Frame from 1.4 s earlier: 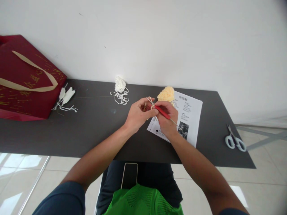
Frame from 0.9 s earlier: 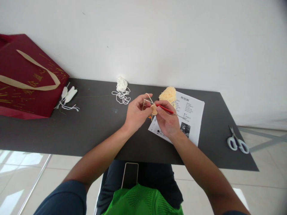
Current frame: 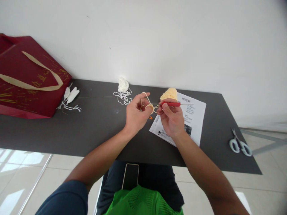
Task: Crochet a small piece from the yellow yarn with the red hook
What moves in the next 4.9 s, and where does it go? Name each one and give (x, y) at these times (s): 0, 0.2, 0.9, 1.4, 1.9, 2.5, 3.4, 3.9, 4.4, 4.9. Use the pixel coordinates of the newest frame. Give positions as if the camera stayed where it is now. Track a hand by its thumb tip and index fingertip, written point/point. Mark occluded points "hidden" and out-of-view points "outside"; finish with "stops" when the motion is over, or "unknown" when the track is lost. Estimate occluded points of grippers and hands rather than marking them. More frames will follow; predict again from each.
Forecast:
red crochet hook: (171, 104) (170, 104) (170, 105) (171, 107) (170, 108) (169, 112) (162, 119) (160, 119) (169, 105) (173, 109)
left hand: (151, 107)/(150, 95) (151, 107)/(150, 95) (150, 106)/(149, 94) (150, 106)/(149, 94) (148, 104)/(146, 94) (147, 104)/(145, 95) (149, 102)/(143, 94) (149, 100)/(146, 93) (152, 103)/(148, 92) (149, 106)/(147, 91)
right hand: (163, 104)/(165, 101) (162, 104)/(164, 102) (161, 106)/(163, 104) (167, 104)/(165, 106) (162, 107)/(164, 105) (159, 109)/(160, 108) (153, 115)/(151, 110) (153, 115)/(151, 110) (161, 106)/(164, 104) (164, 107)/(167, 107)

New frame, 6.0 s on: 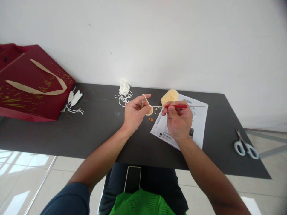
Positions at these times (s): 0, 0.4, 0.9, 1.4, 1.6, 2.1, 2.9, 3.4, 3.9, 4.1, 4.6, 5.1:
red crochet hook: (176, 106) (176, 106) (174, 105) (171, 105) (172, 105) (175, 106) (172, 106) (168, 105) stops
right hand: (169, 106)/(173, 106) (169, 105)/(173, 106) (168, 103)/(170, 105) (167, 102)/(167, 105) (168, 103)/(169, 106) (169, 105)/(173, 105) (168, 103)/(169, 105) (165, 103)/(164, 104) (164, 103)/(163, 104) (164, 103)/(163, 104) (163, 104)/(163, 106) (165, 104)/(166, 105)

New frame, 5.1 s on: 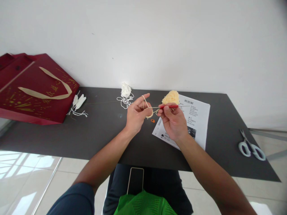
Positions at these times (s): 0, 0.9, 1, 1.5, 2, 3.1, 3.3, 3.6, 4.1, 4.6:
red crochet hook: (169, 107) (173, 106) (173, 107) (172, 108) (172, 107) (165, 109) (165, 109) (166, 109) (165, 110) (165, 113)
small yellow crochet piece: (150, 113) (147, 117) (147, 117) (144, 119) (147, 116) (153, 114) (153, 114) (154, 114) (153, 114) (152, 113)
left hand: (153, 110)/(150, 95) (153, 114)/(156, 101) (151, 116)/(158, 104) (149, 118)/(159, 111) (152, 115)/(155, 108) (155, 112)/(150, 94) (155, 111)/(150, 95) (156, 111)/(152, 95) (156, 110)/(152, 97) (156, 109)/(149, 95)
right hand: (165, 106)/(167, 106) (169, 108)/(171, 107) (169, 109)/(171, 108) (169, 110)/(170, 109) (169, 108)/(170, 108) (161, 108)/(162, 108) (161, 108)/(162, 108) (161, 108)/(161, 108) (161, 108)/(162, 107) (158, 112)/(158, 108)

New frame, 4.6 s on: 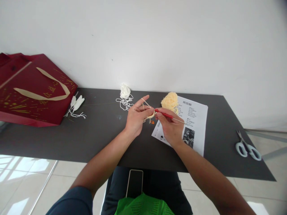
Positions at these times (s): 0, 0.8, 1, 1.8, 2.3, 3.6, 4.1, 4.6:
red crochet hook: (164, 114) (169, 108) (173, 107) (172, 109) (167, 108) (169, 110) (172, 112) (167, 120)
small yellow crochet piece: (152, 114) (151, 113) (150, 113) (146, 116) (152, 114) (150, 114) stops
left hand: (155, 110)/(149, 96) (154, 110)/(148, 97) (153, 110)/(148, 98) (149, 114)/(152, 104) (157, 112)/(155, 104) (151, 111)/(150, 100) (150, 111)/(149, 99) (148, 110)/(147, 101)
right hand: (158, 114)/(157, 110) (164, 108)/(165, 107) (166, 107)/(169, 107) (167, 109)/(169, 109) (164, 107)/(164, 107) (164, 109)/(166, 109) (165, 111)/(169, 111) (160, 119)/(161, 116)

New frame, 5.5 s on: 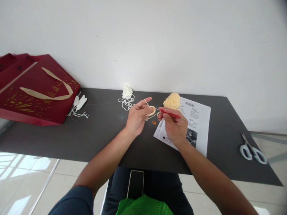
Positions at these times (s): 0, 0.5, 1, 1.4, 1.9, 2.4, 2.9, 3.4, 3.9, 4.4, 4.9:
red crochet hook: (170, 114) (170, 119) (178, 111) (178, 110) (172, 109) (170, 110) (169, 110) (169, 111) (163, 120) (172, 109) (175, 109)
small yellow crochet piece: (152, 110) (154, 114) (153, 117) (152, 118) (154, 116) (153, 113) (153, 113) stops
left hand: (155, 108)/(152, 98) (155, 112)/(151, 101) (155, 114)/(155, 102) (154, 116)/(157, 105) (157, 113)/(156, 110) (156, 111)/(154, 99) (156, 109)/(153, 98) (156, 109)/(153, 101) (154, 107)/(149, 98) (156, 109)/(153, 100) (154, 109)/(151, 98)
right hand: (163, 114)/(164, 111) (164, 117)/(164, 116) (170, 110)/(174, 111) (171, 111)/(175, 111) (168, 108)/(168, 109) (165, 109)/(166, 108) (165, 110)/(165, 108) (164, 110)/(165, 109) (157, 120)/(157, 114) (167, 108)/(168, 107) (169, 108)/(171, 108)

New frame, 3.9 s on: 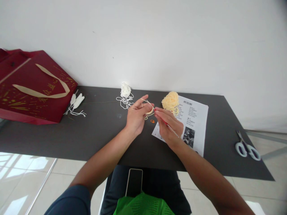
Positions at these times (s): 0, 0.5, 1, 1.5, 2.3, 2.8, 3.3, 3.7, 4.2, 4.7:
red crochet hook: (161, 118) (171, 107) (174, 107) (174, 109) (169, 108) (167, 108) (163, 110) (157, 105) (158, 103) (156, 103)
small yellow crochet piece: (150, 111) (152, 110) (150, 111) (146, 113) (148, 113) (154, 115) (154, 116) (152, 113) (155, 114) (155, 113)
orange stitch marker: (152, 121) (152, 121) (152, 121) (152, 121) (152, 121) (152, 121) (152, 121) (152, 121) (156, 117) (160, 111)
left hand: (153, 105)/(148, 96) (155, 107)/(152, 98) (153, 108)/(150, 96) (150, 112)/(153, 101) (152, 111)/(153, 106) (159, 113)/(159, 106) (158, 115)/(157, 111) (155, 112)/(153, 108) (159, 113)/(156, 109) (158, 110)/(154, 110)
right hand: (155, 118)/(156, 113) (166, 106)/(167, 105) (168, 106)/(170, 106) (168, 108)/(170, 108) (167, 106)/(167, 106) (163, 106)/(163, 107) (160, 107)/(158, 113) (155, 115)/(156, 117) (152, 122)/(152, 123) (160, 109)/(160, 107)

